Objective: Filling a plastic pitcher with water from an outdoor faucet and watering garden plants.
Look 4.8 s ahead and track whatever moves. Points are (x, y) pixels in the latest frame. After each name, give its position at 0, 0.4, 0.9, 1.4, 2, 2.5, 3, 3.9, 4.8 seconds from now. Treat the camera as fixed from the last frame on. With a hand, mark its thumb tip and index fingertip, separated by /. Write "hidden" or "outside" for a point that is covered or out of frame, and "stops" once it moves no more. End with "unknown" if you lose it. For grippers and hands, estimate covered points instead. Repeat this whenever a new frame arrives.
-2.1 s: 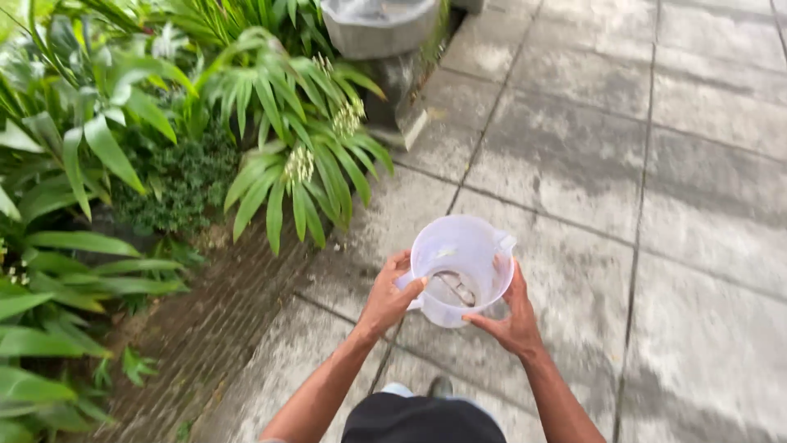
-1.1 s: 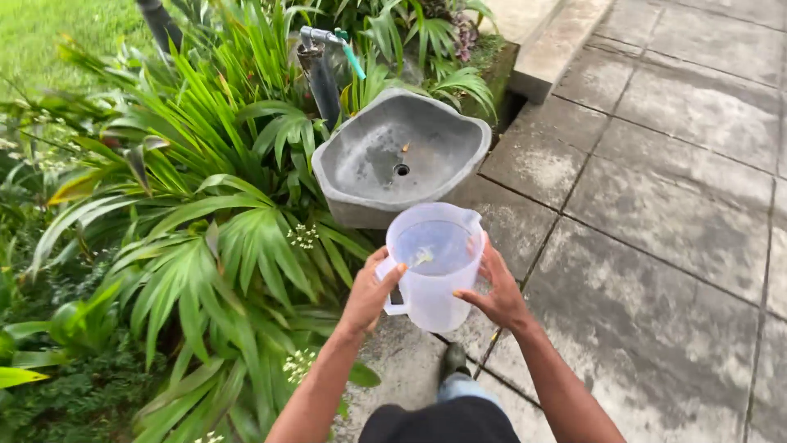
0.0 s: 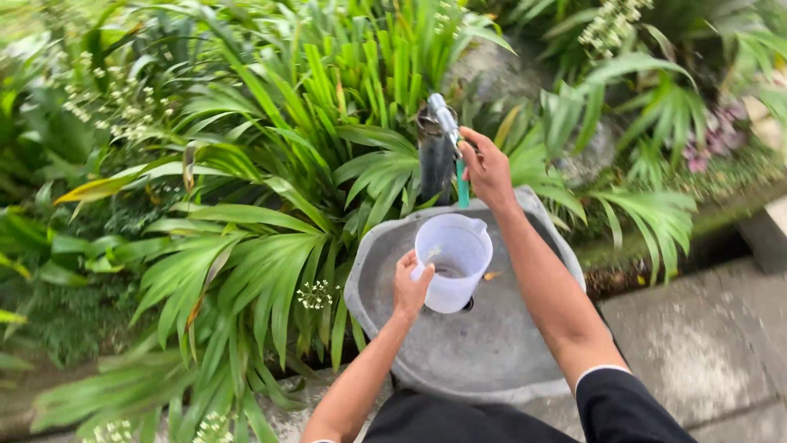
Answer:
translucent plastic pitcher: (451, 261) (463, 251) (469, 261) (469, 267) stops
left hand: (430, 265)/(416, 252) (443, 261)/(431, 257) (444, 263)/(427, 260) (437, 260)/(437, 271) stops
right hand: (462, 147)/(463, 131) (472, 132)/(470, 119) (484, 220)/(473, 220) (488, 232)/(476, 222) (490, 231)/(477, 226) (491, 232)/(480, 228) (487, 233)/(476, 228) (493, 226)/(474, 225) (488, 205)/(477, 197)

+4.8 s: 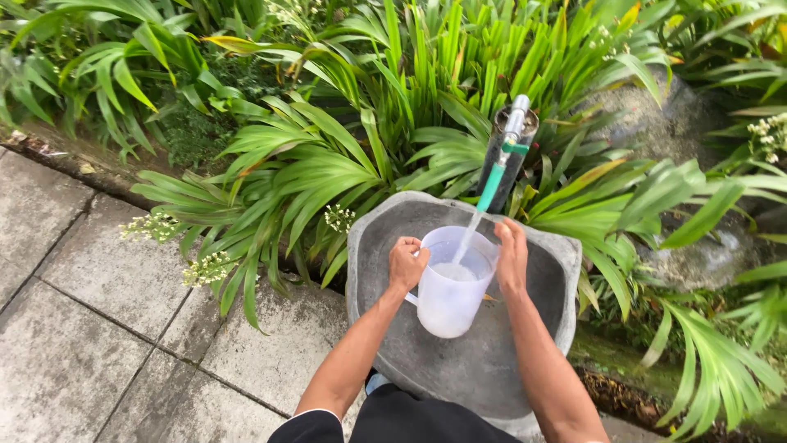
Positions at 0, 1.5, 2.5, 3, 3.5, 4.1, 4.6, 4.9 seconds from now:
right hand: (506, 230)/(505, 220) (488, 236)/(478, 234) (515, 187)/(520, 176) (522, 138)/(509, 133) (525, 138)/(512, 131) (518, 148)/(518, 141) (527, 147)/(521, 142) (530, 148)/(522, 143)

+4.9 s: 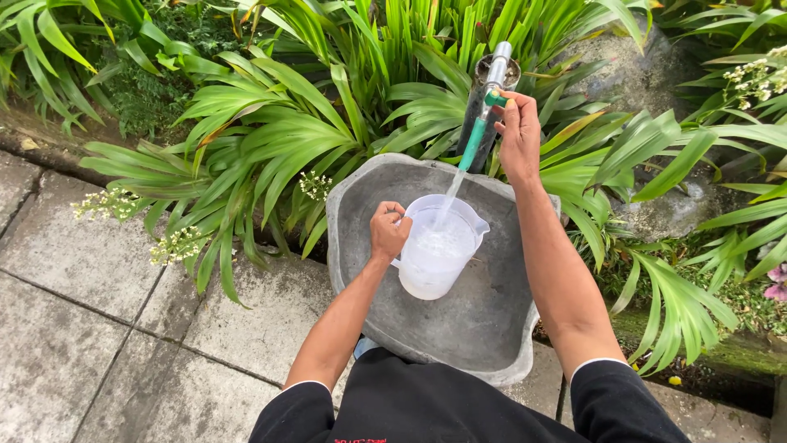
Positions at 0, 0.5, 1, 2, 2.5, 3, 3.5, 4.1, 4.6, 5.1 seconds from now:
translucent plastic pitcher: (439, 245) (440, 241) (441, 239) (440, 246) (437, 253) (349, 249) (123, 271) outside outside outside
left hand: (406, 219)/(402, 227) (409, 210)/(404, 217) (408, 210)/(402, 216) (405, 219)/(401, 223) (405, 231)/(399, 238) (311, 224)/(311, 233) (78, 295)/(106, 285) outside outside outside
right hand: (511, 103)/(503, 98) (513, 105)/(504, 102) (515, 110)/(505, 101) (488, 230)/(485, 219) (476, 246)/(467, 222) (351, 296)/(390, 204) (157, 293)/(160, 206) outside outside outside

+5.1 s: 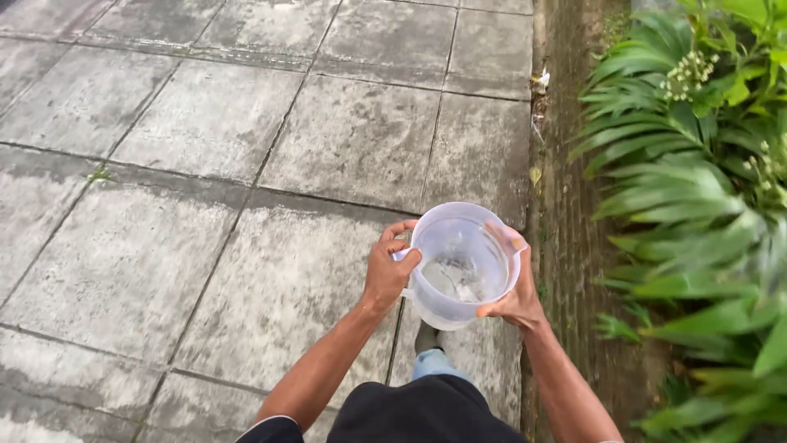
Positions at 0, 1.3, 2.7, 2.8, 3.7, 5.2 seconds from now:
translucent plastic pitcher: (461, 263) outside outside outside outside outside
left hand: (420, 254)/(421, 261) outside outside outside outside outside
right hand: (478, 317)/(504, 225) outside outside outside outside outside

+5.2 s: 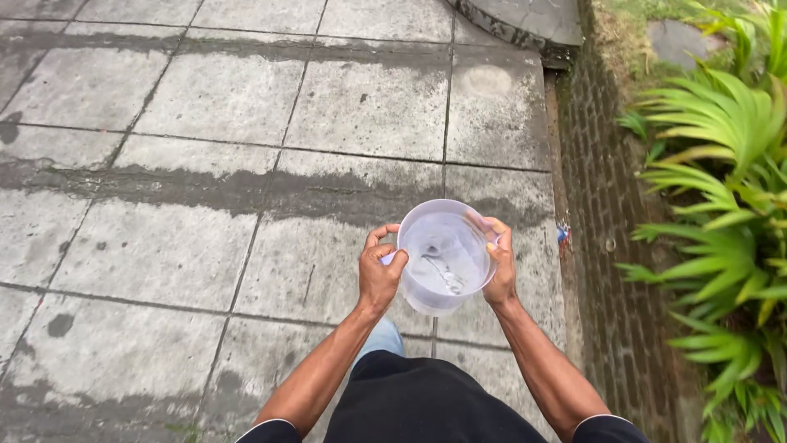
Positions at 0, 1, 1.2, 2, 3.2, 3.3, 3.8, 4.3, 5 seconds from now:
translucent plastic pitcher: (444, 255) outside outside outside outside outside outside outside outside
left hand: (403, 256)/(402, 267) outside outside outside outside outside outside outside outside
right hand: (490, 248)/(483, 221) outside outside outside outside outside outside outside outside

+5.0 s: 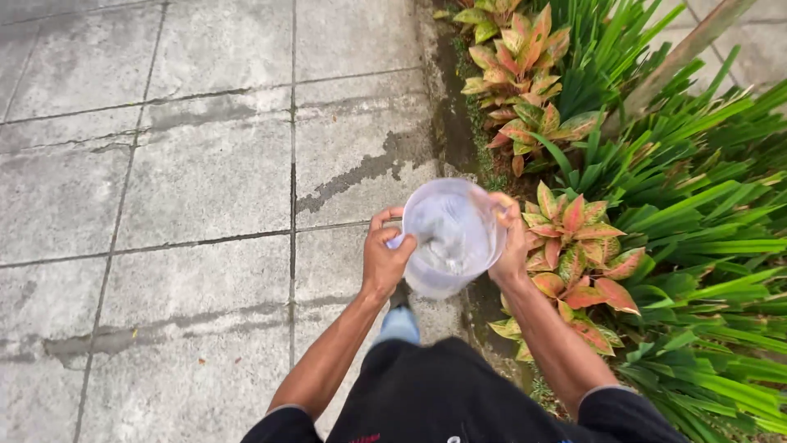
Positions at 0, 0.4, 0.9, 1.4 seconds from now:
translucent plastic pitcher: (449, 235) (421, 72) outside outside
left hand: (413, 241)/(411, 250) (391, 72)/(391, 79) outside outside
right hand: (502, 216)/(492, 201) (463, 58)/(456, 52) outside outside

